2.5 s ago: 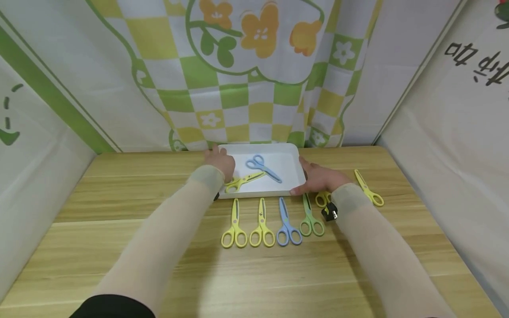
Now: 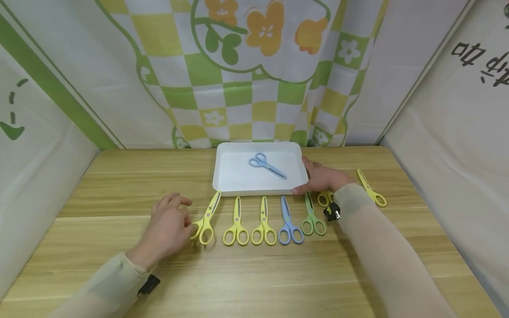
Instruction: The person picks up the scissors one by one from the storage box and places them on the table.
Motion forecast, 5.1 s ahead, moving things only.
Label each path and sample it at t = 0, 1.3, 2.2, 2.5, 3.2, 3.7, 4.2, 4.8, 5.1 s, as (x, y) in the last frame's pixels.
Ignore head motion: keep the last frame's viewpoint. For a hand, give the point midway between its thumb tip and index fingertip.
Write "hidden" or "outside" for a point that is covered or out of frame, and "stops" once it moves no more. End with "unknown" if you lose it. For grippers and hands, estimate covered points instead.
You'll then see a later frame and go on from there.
light blue scissors: (266, 165) (266, 165) (266, 165) (266, 165) (261, 168) (255, 170) stops
left hand: (185, 227) (191, 232) (225, 171) (249, 167) (243, 183) (235, 166) (239, 160) stops

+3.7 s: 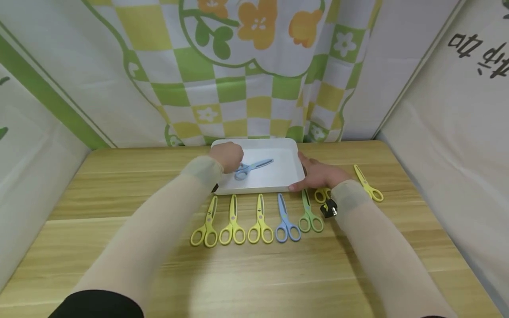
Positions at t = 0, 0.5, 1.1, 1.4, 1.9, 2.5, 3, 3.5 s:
light blue scissors: (251, 168) (251, 167) (250, 169) (248, 169) (237, 158) (186, 179) (194, 182) (194, 182)
left hand: (230, 163) (234, 158) (234, 161) (234, 158) (213, 162) (168, 185) (174, 190) (175, 192)

